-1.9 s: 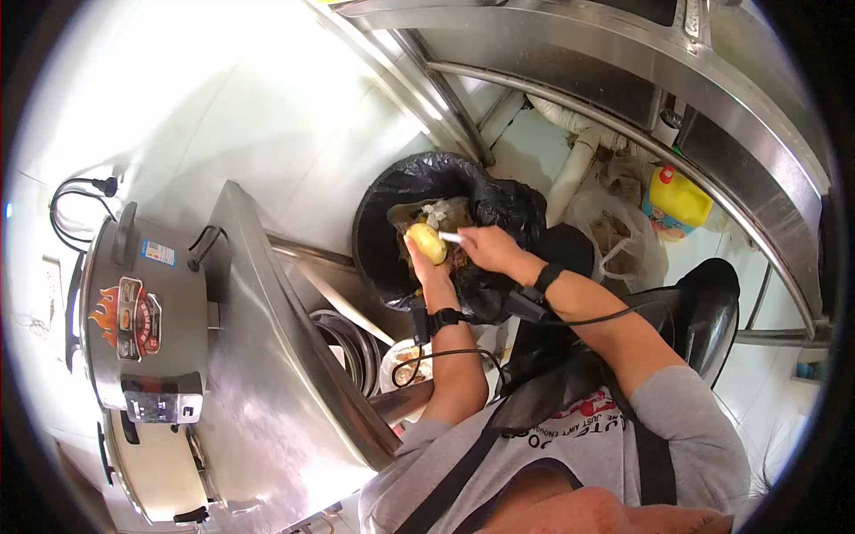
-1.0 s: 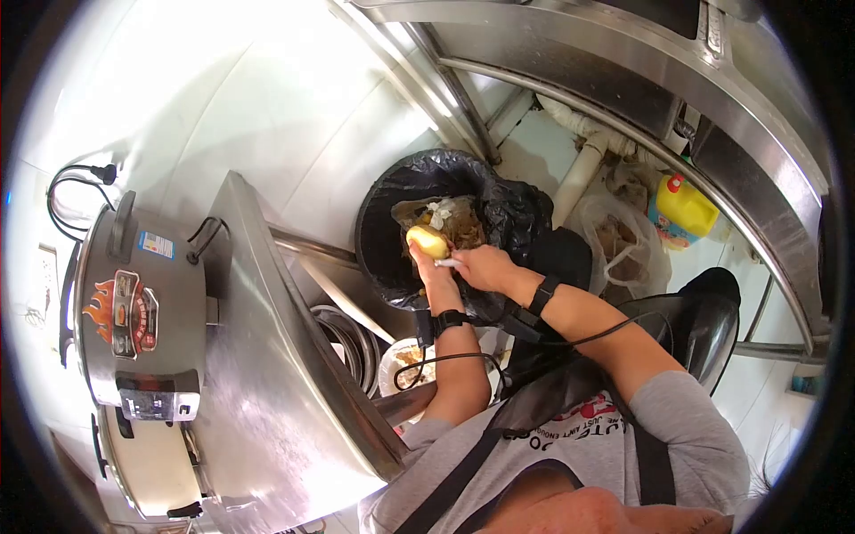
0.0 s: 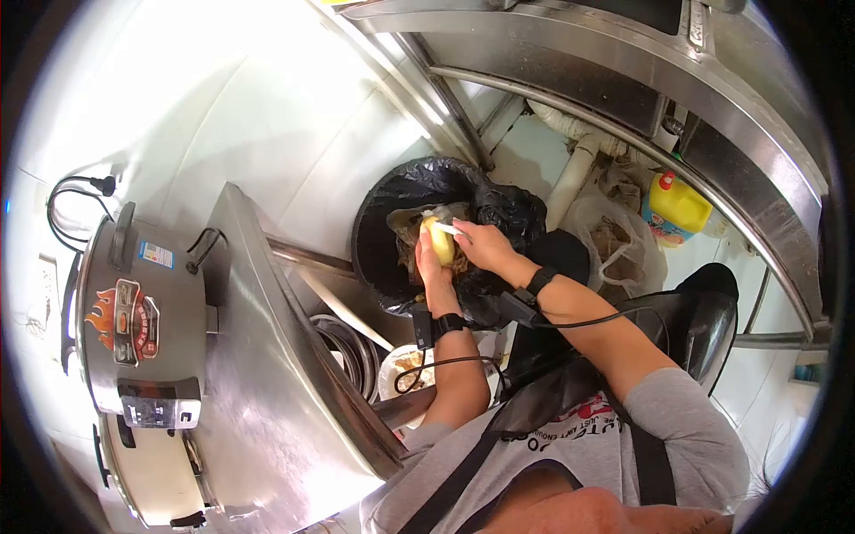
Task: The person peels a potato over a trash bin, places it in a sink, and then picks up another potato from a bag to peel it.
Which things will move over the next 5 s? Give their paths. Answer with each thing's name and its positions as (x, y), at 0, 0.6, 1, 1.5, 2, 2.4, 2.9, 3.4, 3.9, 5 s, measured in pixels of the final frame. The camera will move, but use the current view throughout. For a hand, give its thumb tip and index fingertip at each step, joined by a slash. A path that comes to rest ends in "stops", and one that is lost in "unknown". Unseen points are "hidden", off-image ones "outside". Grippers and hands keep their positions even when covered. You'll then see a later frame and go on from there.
white vegetable peeler: (446, 228) (445, 230) (451, 269) (446, 257) (449, 233) (450, 255) (444, 235) (450, 271) (433, 243) (451, 268)
left hand: (419, 228)/(429, 224) (410, 232)/(437, 222) (403, 240)/(426, 229) (409, 235)/(429, 230) (418, 230)/(438, 224) (401, 244)/(428, 230) (407, 240)/(423, 228) stops
right hand: (459, 237)/(456, 223) (459, 235)/(457, 223) (463, 271)/(459, 266) (461, 263)/(455, 253) (461, 241)/(458, 227) (464, 261)/(457, 250) (458, 242)/(456, 229) (461, 275)/(457, 271) (450, 250)/(446, 236) (465, 269)/(462, 264)

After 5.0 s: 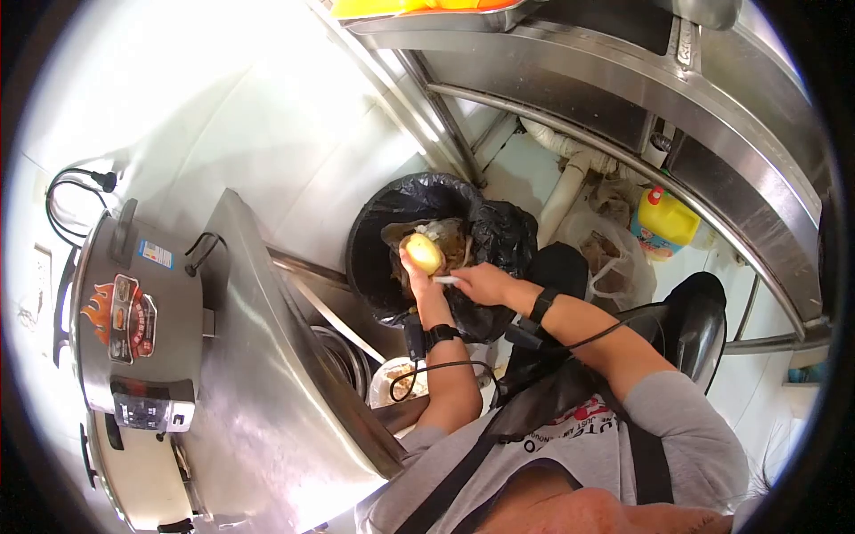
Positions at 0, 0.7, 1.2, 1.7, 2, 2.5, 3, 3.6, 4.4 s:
white vegetable peeler: (445, 280) (442, 272) (440, 242) (439, 266) (445, 256) (435, 273) stops
right hand: (459, 281)/(456, 277) (455, 276)/(451, 268) (454, 251)/(451, 236) (457, 277)/(450, 264) (458, 268)/(456, 262) (448, 277)/(449, 275) (451, 288)/(448, 282) stops

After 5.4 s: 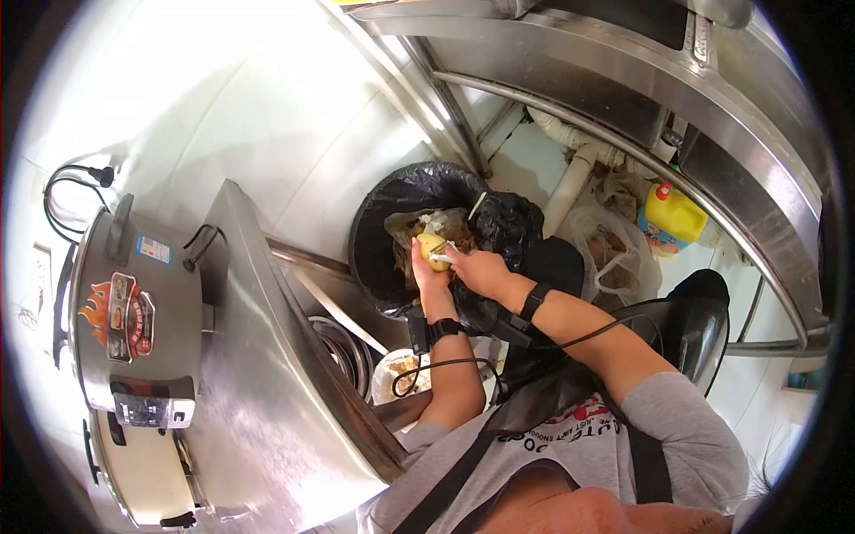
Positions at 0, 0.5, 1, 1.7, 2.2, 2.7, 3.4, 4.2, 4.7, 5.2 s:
white vegetable peeler: (444, 254) (447, 258) (451, 269) (445, 249) (447, 264) (450, 260) (444, 250) (441, 270) (454, 236) (451, 242)
left hand: (409, 239)/(429, 233) (405, 244)/(424, 236) (401, 248)/(419, 238) (396, 250)/(413, 236) (399, 253)/(418, 240) (402, 251)/(417, 238) (408, 241)/(428, 234) (405, 253)/(424, 238) (391, 247)/(416, 231) (399, 244)/(421, 224)
right hand: (456, 268)/(450, 250) (464, 271)/(458, 256) (464, 277)/(459, 263) (460, 260)/(455, 248) (461, 273)/(458, 263) (463, 269)/(459, 256) (459, 264)/(454, 243) (457, 279)/(450, 262) (463, 252)/(463, 237) (470, 258)/(459, 234)

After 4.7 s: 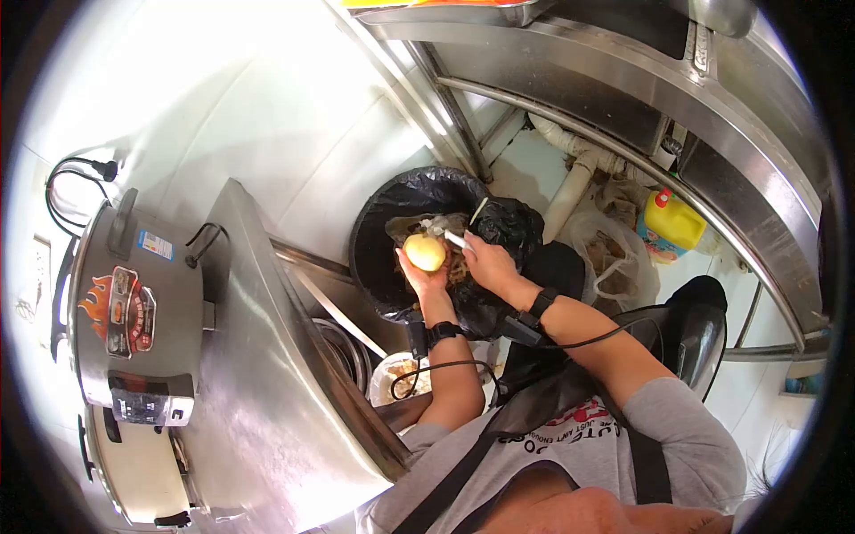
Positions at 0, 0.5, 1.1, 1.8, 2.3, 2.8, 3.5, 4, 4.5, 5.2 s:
large oval potato: (425, 252) (430, 249) (413, 258) (415, 259) (409, 257) (507, 48) (718, 105) hidden hidden hidden
white vegetable peeler: (456, 240) (453, 246) (463, 249) (445, 234) (498, 227) (644, 248) (660, 280) (660, 274) (681, 277) (681, 261)
left hand: (393, 250)/(417, 235) (401, 247)/(423, 227) (384, 270)/(405, 245) (388, 270)/(406, 247) (388, 270)/(410, 244) (596, 26)/(600, 5) (782, 169)/(778, 166) (806, 148)/(792, 156) (744, 304)/(741, 317) (638, 276)/(638, 270)
right hand: (465, 256)/(465, 241) (472, 261)/(461, 237) (480, 264)/(471, 243) (454, 247)/(454, 227) (508, 251)/(510, 221) (650, 264)/(656, 246) (661, 294)/(664, 273) (662, 289)/(664, 277) (686, 293)/(690, 273) (687, 275)/(690, 260)

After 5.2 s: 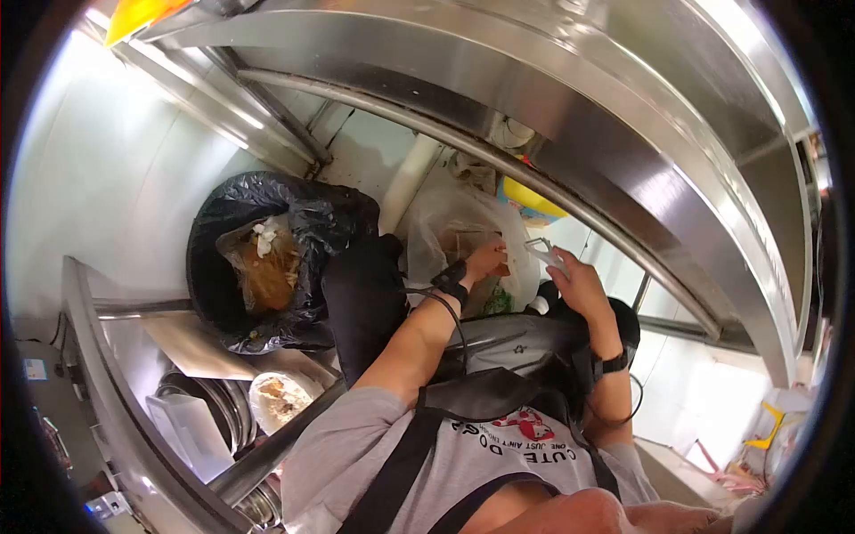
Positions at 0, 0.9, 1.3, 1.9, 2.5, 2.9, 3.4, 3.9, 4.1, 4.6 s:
white vegetable peeler: (544, 252) hidden hidden hidden (385, 262) (271, 274) (256, 272) (264, 266) (262, 258) (263, 259)
smaller potato: hidden hidden hidden (469, 236) (248, 231) (256, 265) (256, 269) stops
left hand: (499, 255)/(499, 248) (483, 214)/(481, 212) (464, 220)/(463, 214) (476, 225)/(478, 215) (215, 240)/(243, 213) (229, 264)/(256, 245) (274, 306)/(249, 281) (231, 270)/(248, 255) (241, 258)/(254, 247) (240, 262)/(251, 251)
right hand: (552, 270)/(557, 249) (530, 278)/(536, 256) (530, 267)/(535, 252) (518, 230)/(525, 218) (398, 289)/(400, 246) (277, 284)/(274, 271) (270, 306)/(268, 289) (275, 273)/(277, 261) (273, 262)/(274, 247) (275, 268)/(274, 253)

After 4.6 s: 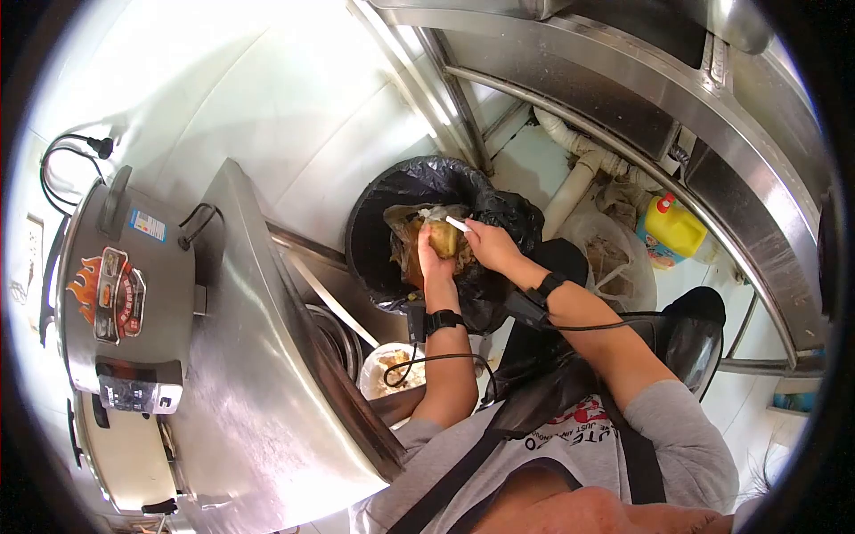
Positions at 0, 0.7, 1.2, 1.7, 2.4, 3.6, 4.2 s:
white vegetable peeler: (457, 224) (453, 233) (455, 226) (456, 235) (452, 262) stops
left hand: (424, 225)/(434, 220) (420, 225)/(443, 223) (417, 231)/(438, 224) stops
right hand: (468, 234)/(467, 222) (466, 244)/(464, 230) (465, 234)/(464, 222) (467, 243)/(467, 235) (462, 270)/(459, 256) (460, 262)/(456, 251) (463, 274)/(462, 269)

